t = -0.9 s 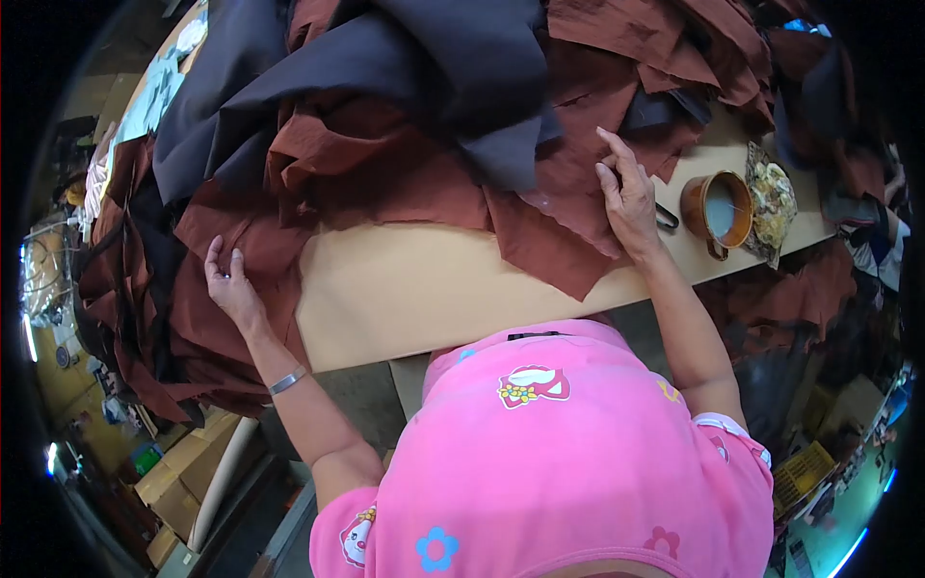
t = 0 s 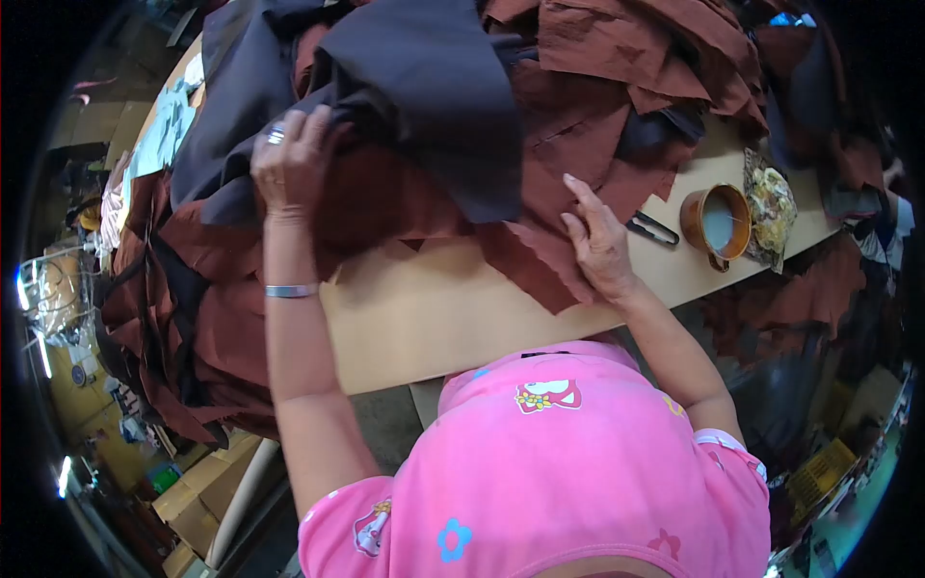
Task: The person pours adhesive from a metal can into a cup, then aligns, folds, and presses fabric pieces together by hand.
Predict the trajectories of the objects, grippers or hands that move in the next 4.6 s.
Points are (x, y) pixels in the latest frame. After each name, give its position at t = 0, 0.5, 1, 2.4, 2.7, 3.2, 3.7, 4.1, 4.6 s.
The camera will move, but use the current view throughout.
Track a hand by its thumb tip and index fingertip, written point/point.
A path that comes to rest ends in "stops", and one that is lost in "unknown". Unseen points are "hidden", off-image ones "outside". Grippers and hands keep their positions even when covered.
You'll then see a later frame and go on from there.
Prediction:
reddish-brown fabric panel: (546, 238) (511, 227) (495, 273) (521, 263) (524, 264) (534, 260) (531, 259) (529, 254) (532, 251)
dark navy fabric piece: (426, 94) (411, 83) (439, 118) stops
crumpled brown fabric piece: (376, 195) (332, 185) (312, 200) (352, 230) stops
left hand: (344, 121)/(327, 107) (424, 216)/(443, 190) (382, 223)/(391, 202) (523, 318)/(536, 293) (524, 319)/(541, 290) (538, 326)/(565, 302) (526, 315)/(547, 287) (520, 306)/(539, 272) (519, 305)/(541, 271)
right hand: (566, 217)/(572, 177) (541, 199)/(546, 154) (541, 231)/(531, 194) (568, 240)/(570, 193) (583, 270)/(581, 227) (587, 266)/(583, 231) (575, 248)/(582, 197) (571, 227)/(561, 189) (572, 229)/(562, 191)

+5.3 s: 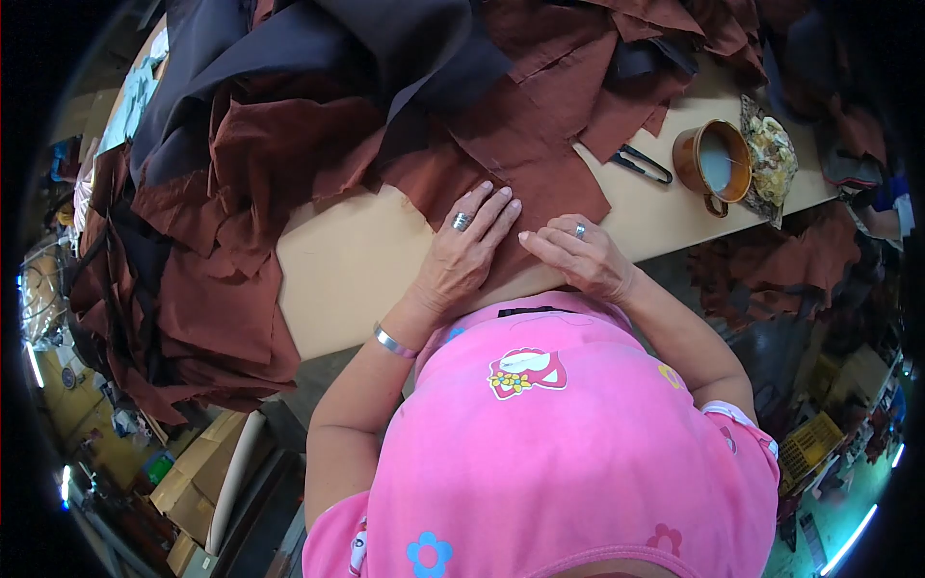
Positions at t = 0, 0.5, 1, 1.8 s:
reddish-brown fabric panel: (520, 176) (524, 186) (523, 198) (523, 199)
left hand: (493, 239)/(516, 204) (506, 259)/(528, 231) (474, 233)/(499, 204) (474, 221)/(498, 189)
right hand: (549, 261)/(524, 239) (557, 279)/(536, 260) (561, 159)/(570, 101) (562, 153)/(558, 99)

